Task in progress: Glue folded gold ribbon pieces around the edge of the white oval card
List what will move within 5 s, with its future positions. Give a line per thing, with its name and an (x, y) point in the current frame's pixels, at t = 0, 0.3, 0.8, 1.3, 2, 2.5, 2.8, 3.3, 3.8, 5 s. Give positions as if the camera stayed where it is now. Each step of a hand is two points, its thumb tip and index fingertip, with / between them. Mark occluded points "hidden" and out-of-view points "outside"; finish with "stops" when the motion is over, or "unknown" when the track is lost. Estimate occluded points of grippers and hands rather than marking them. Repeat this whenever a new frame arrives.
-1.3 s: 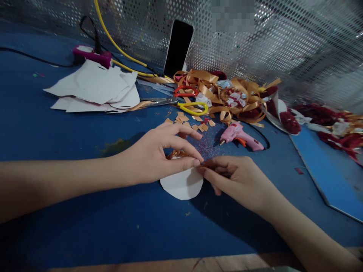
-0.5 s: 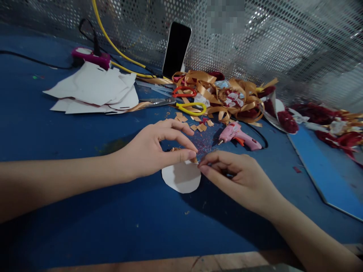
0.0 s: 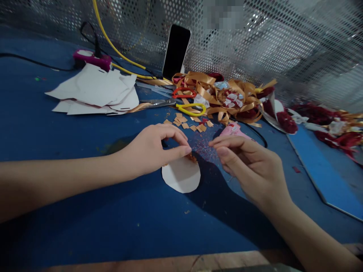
white oval card with gold ribbon trim: (181, 174) (185, 172) (184, 173) (183, 174) (182, 182) (181, 180) (180, 183) (177, 185) (179, 186) (195, 158)
left hand: (190, 151)/(188, 151) (183, 170)/(194, 150) (190, 176)/(185, 157) (190, 174)/(183, 159) (194, 178)/(187, 162) (189, 170)/(196, 156) (189, 167)/(196, 154) (187, 170)/(197, 154) (191, 171)/(197, 153) (195, 159)/(189, 155)
right hand: (218, 147)/(216, 150) (221, 147)/(222, 149) (224, 146)/(211, 141) (199, 168)/(194, 171) (201, 164)/(196, 165) (202, 163)/(198, 165) (201, 166)/(196, 166) (200, 167)/(194, 167) (197, 169)/(195, 173) (216, 157)/(212, 158)

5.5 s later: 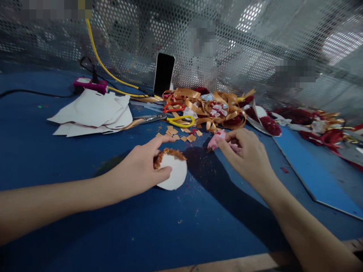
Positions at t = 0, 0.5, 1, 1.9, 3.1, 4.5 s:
white oval card with gold ribbon trim: (172, 169) (164, 159) stops
pink hot glue gun: (219, 141) (220, 141) (236, 122) (216, 142) (207, 159) (210, 160)
small gold ribbon square: (159, 135) (159, 135) (161, 136) (194, 198) stops
left hand: (171, 166)/(173, 142) (157, 135)/(156, 134) (163, 137)/(159, 135) (185, 185)/(187, 184) (181, 203)/(181, 201) (180, 201)/(182, 202)
right hand: (220, 139)/(226, 144) (225, 150)/(228, 149) (233, 132)/(238, 131) (216, 157)/(223, 150) (212, 165)/(214, 161) (216, 163)/(219, 162)

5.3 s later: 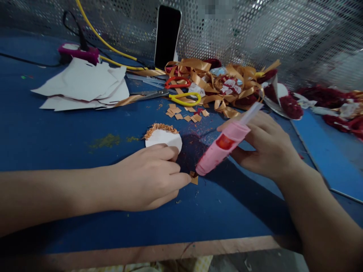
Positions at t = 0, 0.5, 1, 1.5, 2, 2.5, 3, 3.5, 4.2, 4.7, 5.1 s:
pink hot glue gun: (223, 146) (239, 136) (218, 122) stops
small gold ribbon square: (194, 179) (194, 177) (194, 178) (194, 177) (194, 175) (195, 174) (196, 175) (197, 176) (198, 162) (199, 157) (202, 158)
left hand: (179, 183)/(181, 183) (180, 183)/(188, 179) (181, 191)/(184, 189) (182, 191)/(186, 187) (181, 185)/(186, 182) (183, 185)/(188, 180) (190, 174)/(191, 176) (192, 170)/(192, 177) (187, 159)/(189, 165) (190, 152)/(194, 159) (190, 153)/(196, 158)
right hand: (226, 140)/(223, 137) (235, 127)/(233, 116) (220, 128)/(223, 118) (201, 188)/(207, 183) (202, 177)/(204, 176) (201, 176)/(200, 172) (204, 176)/(197, 176) (204, 177)/(197, 177) (212, 155)/(208, 158) (223, 142)/(225, 158) (201, 159)/(190, 158)

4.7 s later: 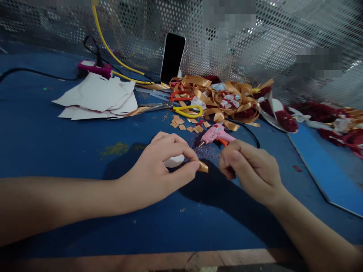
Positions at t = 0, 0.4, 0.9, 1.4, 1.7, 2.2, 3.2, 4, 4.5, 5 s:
small gold ribbon square: (202, 167) (205, 168) (205, 167) (201, 165) (200, 165) (202, 164) (208, 166) (205, 170) (208, 179) (212, 184)
left hand: (195, 162)/(198, 169) (195, 163)/(200, 168) (194, 165)/(194, 172) (191, 161)/(191, 171) (190, 160)/(186, 172) (192, 159)/(191, 171) (202, 169)/(205, 167) (198, 171)/(202, 172) (202, 179)/(203, 179) (205, 185)/(211, 190)
right hand: (224, 154)/(226, 169) (204, 169)/(194, 168) (232, 158)/(230, 162) (208, 162)/(202, 163) (206, 166)/(200, 165) (208, 165)/(202, 167) (210, 168)/(210, 174) (209, 166)/(210, 172) (210, 177)/(210, 180) (213, 181)/(214, 186)

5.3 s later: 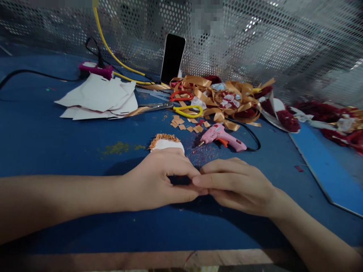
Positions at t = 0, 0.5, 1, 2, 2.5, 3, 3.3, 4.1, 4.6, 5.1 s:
small gold ribbon square: (208, 190) (209, 187) (203, 180) (202, 160) (202, 162) (205, 166) (204, 165) (204, 170) (205, 170) (201, 166)
left hand: (199, 188)/(202, 194) (200, 185)/(203, 188) (197, 181)/(199, 184) (199, 162)/(197, 167) (198, 159)/(196, 168) (202, 166)/(200, 170) (200, 167)/(199, 171) (198, 170)/(198, 174) (202, 175)/(198, 176) (196, 171)/(195, 171)
right hand: (208, 185)/(194, 182) (208, 186)/(204, 187) (208, 180)/(206, 182) (228, 154)/(211, 148) (218, 161)/(209, 151) (209, 167)/(209, 168) (208, 167)/(207, 167) (228, 145)/(214, 148) (200, 113)/(194, 116) (187, 110)/(175, 101)

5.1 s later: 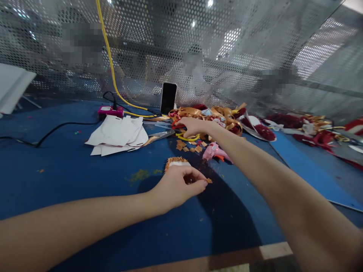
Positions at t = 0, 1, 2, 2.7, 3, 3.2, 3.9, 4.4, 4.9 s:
small gold ribbon square: (209, 181) (204, 168) (195, 162) (196, 163) (194, 162) (194, 161) (196, 162) stops
scissors with yellow and red handles: (174, 132) hidden (216, 164) (217, 165) (216, 165) (216, 165) (217, 165) (223, 158) (221, 163)
left hand: (206, 185)/(206, 186) (202, 166)/(201, 172) (192, 162)/(194, 166) (193, 164)/(196, 169) (191, 163)/(194, 169) (191, 164)/(195, 170) (190, 161)/(193, 171) (195, 161)/(195, 167) (194, 162)/(194, 164)

